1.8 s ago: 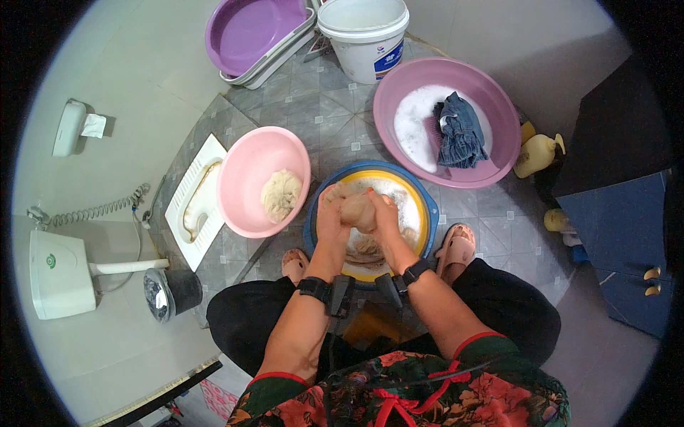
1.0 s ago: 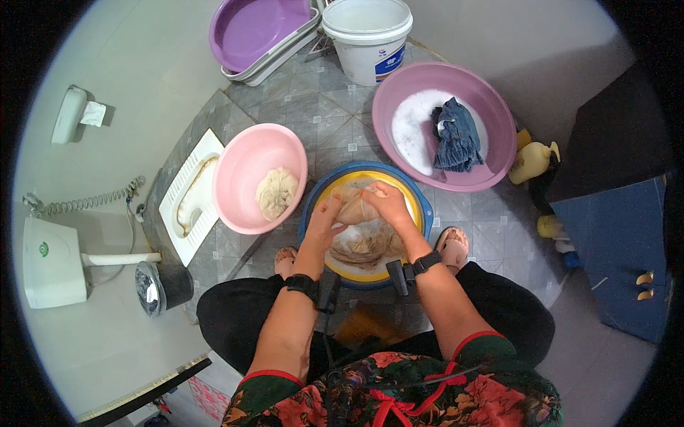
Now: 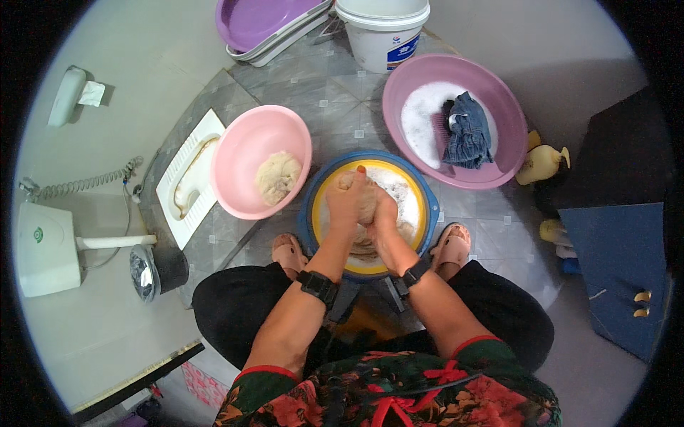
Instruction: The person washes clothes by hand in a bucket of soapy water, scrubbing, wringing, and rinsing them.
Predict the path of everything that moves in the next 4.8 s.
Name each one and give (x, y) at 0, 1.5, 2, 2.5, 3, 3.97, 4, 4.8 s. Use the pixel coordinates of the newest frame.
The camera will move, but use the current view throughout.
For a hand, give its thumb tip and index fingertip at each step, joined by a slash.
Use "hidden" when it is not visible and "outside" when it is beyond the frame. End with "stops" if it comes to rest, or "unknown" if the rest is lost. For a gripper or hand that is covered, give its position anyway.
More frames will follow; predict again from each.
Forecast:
small peach-beige garment: (361, 200) (372, 196) (298, 166) (231, 158) (237, 171) stops
large tan underwear: (363, 244) (363, 244) (363, 244) (363, 244) (365, 235) (364, 219) (369, 217) (365, 207)
left hand: (365, 171)/(362, 176) (375, 187)/(362, 177) (280, 162)/(290, 155) (221, 159)/(222, 158) (365, 219)/(360, 200) (322, 218)/(330, 217) (324, 218)/(333, 218) (331, 175)/(334, 176)
right hand: (376, 184)/(368, 182) (387, 181)/(372, 185) (381, 174)/(376, 173) (395, 197)/(393, 199) (392, 219)/(406, 204) (386, 208)/(385, 199) (390, 206)/(388, 195) (394, 182)/(391, 170)

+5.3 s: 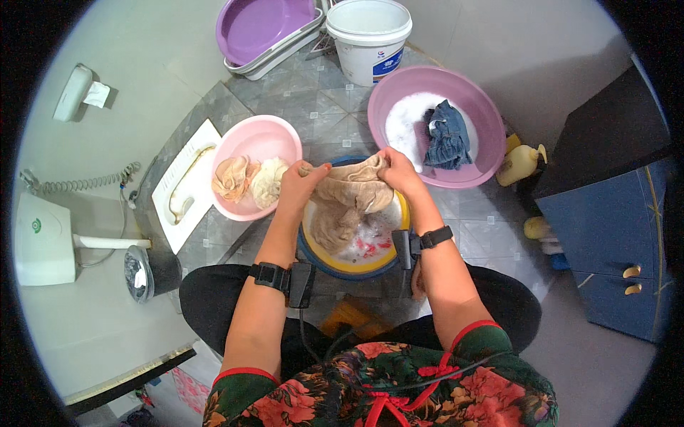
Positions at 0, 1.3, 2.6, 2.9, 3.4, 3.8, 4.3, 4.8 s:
large tan underwear: (348, 196) (323, 209) (348, 201) (351, 202) (342, 207) (364, 271) (351, 191) (351, 203)
left hand: (325, 170)/(318, 173) (300, 164)/(299, 162) (283, 177)/(280, 160) (278, 171)/(281, 173) (272, 163)/(273, 155) (206, 125)/(217, 102) (316, 194)/(318, 177) (349, 231)/(350, 211)
right hand: (379, 171)/(376, 161) (362, 190)/(363, 171) (418, 129)/(422, 130) (410, 147)/(406, 146) (406, 127)/(406, 132) (523, 96)/(494, 74) (393, 179)/(395, 173) (368, 224)/(364, 203)

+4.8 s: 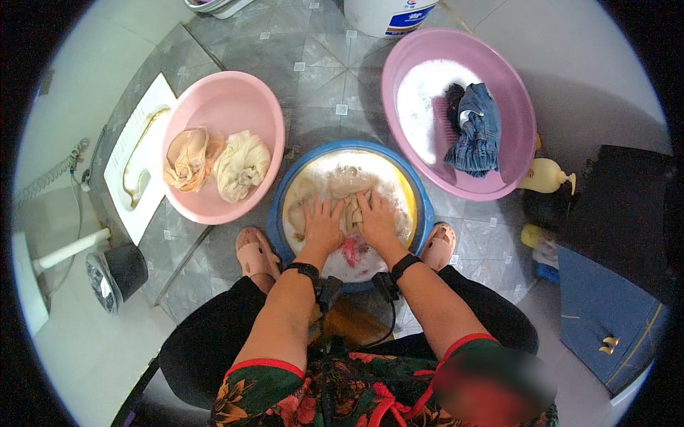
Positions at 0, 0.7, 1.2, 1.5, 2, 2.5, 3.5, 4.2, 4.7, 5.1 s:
large tan underwear: (348, 203) (364, 192) (343, 224) (406, 336) (356, 234) (344, 202) (355, 207) (352, 229) (353, 213) (350, 206)
left hand: (339, 225)/(341, 200) (332, 204)/(331, 198) (276, 209)/(283, 199) (202, 283)/(210, 271) (298, 204)/(294, 178) (340, 215)/(346, 193) (301, 186)/(305, 175) (331, 197)/(333, 179) (332, 182)/(336, 175) (325, 207)/(333, 201)
right hand: (363, 220)/(360, 192) (382, 206)/(374, 198) (413, 209)/(403, 204) (566, 293)/(546, 282) (411, 194)/(406, 172) (359, 211)/(355, 188) (407, 193)/(403, 188) (359, 226)/(382, 161) (351, 195)/(366, 166) (320, 214)/(334, 188)

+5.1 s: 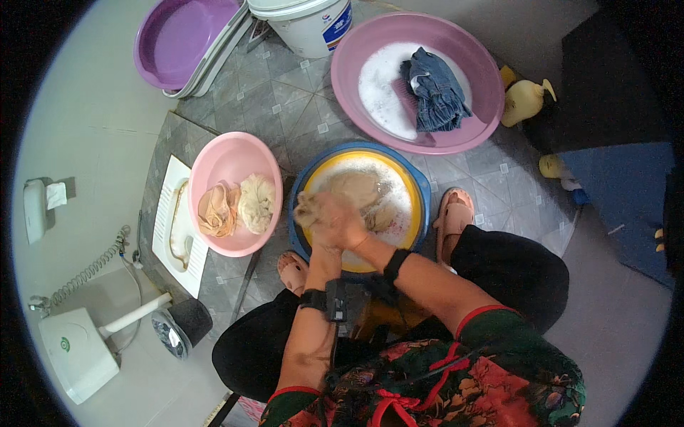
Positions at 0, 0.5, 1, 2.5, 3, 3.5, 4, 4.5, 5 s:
large tan underwear: (344, 200) (342, 204) (349, 212) (342, 195) (354, 205) (354, 220) (343, 204) (346, 203) (355, 216)
left hand: (324, 208)/(333, 202) (333, 205)/(339, 198) (317, 197)/(327, 193) (359, 221)/(344, 190) (361, 225)/(358, 219) (335, 202)/(334, 200) (333, 198)/(343, 194) (329, 203)/(332, 202) (362, 219)/(351, 199)
right hand: (318, 213)/(321, 189) (346, 190)/(359, 167) (342, 200)/(343, 184) (360, 181)/(376, 162) (360, 197)/(368, 187) (369, 193)/(370, 180) (344, 193)/(344, 176) (359, 185)/(366, 174) (360, 200)/(372, 187)

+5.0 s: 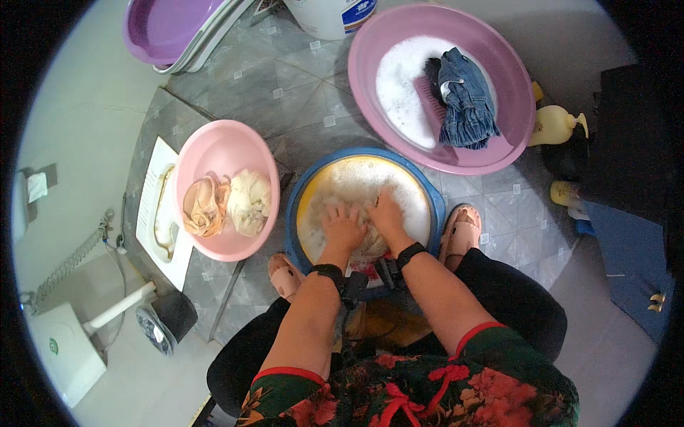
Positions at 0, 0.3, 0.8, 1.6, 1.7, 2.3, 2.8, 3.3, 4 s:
large tan underwear: (360, 222) (358, 229) (363, 209) (351, 213) (363, 208) (363, 230) (361, 208) (357, 210) (362, 227)
left hand: (368, 226)/(357, 203) (351, 227)/(347, 215) (331, 208)/(345, 206) (324, 209)/(318, 206) (345, 215)/(329, 203) (349, 209)/(345, 204) (336, 209)/(345, 202) (334, 211)/(327, 205) (355, 223)/(350, 203)
right hand: (368, 205)/(382, 191) (364, 206)/(367, 205) (325, 229)/(320, 209) (385, 188)/(396, 179) (390, 188)/(403, 178) (380, 202)/(381, 192) (350, 206)/(357, 193) (379, 193)/(388, 185) (372, 198)/(369, 187)

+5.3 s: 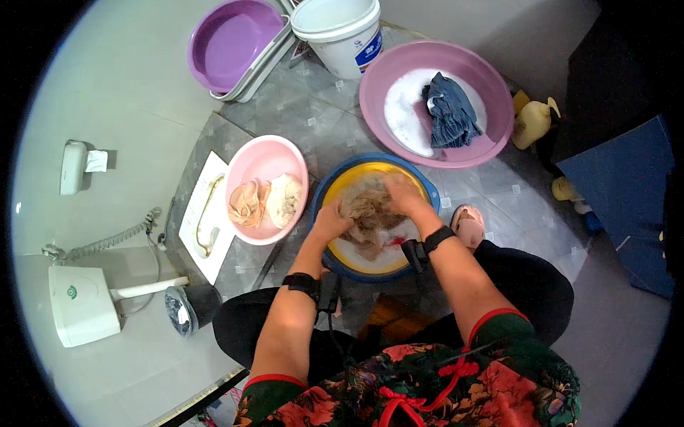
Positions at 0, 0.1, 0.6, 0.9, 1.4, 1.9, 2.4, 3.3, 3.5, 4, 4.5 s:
large tan underwear: (368, 215) (368, 221) (368, 215) (370, 213) (372, 210) (391, 220) (389, 199) (369, 208) (371, 215) (379, 204) (377, 206)
left hand: (360, 220)/(355, 201) (356, 220)/(356, 201) (340, 219)/(352, 217) (360, 214)/(366, 211) (353, 208)/(333, 206) (387, 235)/(384, 219) (377, 204)/(379, 197) (354, 226)/(357, 215) (363, 216)/(371, 214) (359, 207)/(340, 201) (381, 236)/(374, 226)
right hand: (395, 199)/(389, 172) (363, 218)/(346, 180) (317, 236)/(327, 220) (376, 209)/(383, 197) (393, 194)/(405, 183) (398, 216)/(404, 214) (396, 189)/(399, 187) (335, 224)/(339, 210) (378, 204)/(388, 196) (406, 192)/(418, 185) (390, 228)/(395, 218)

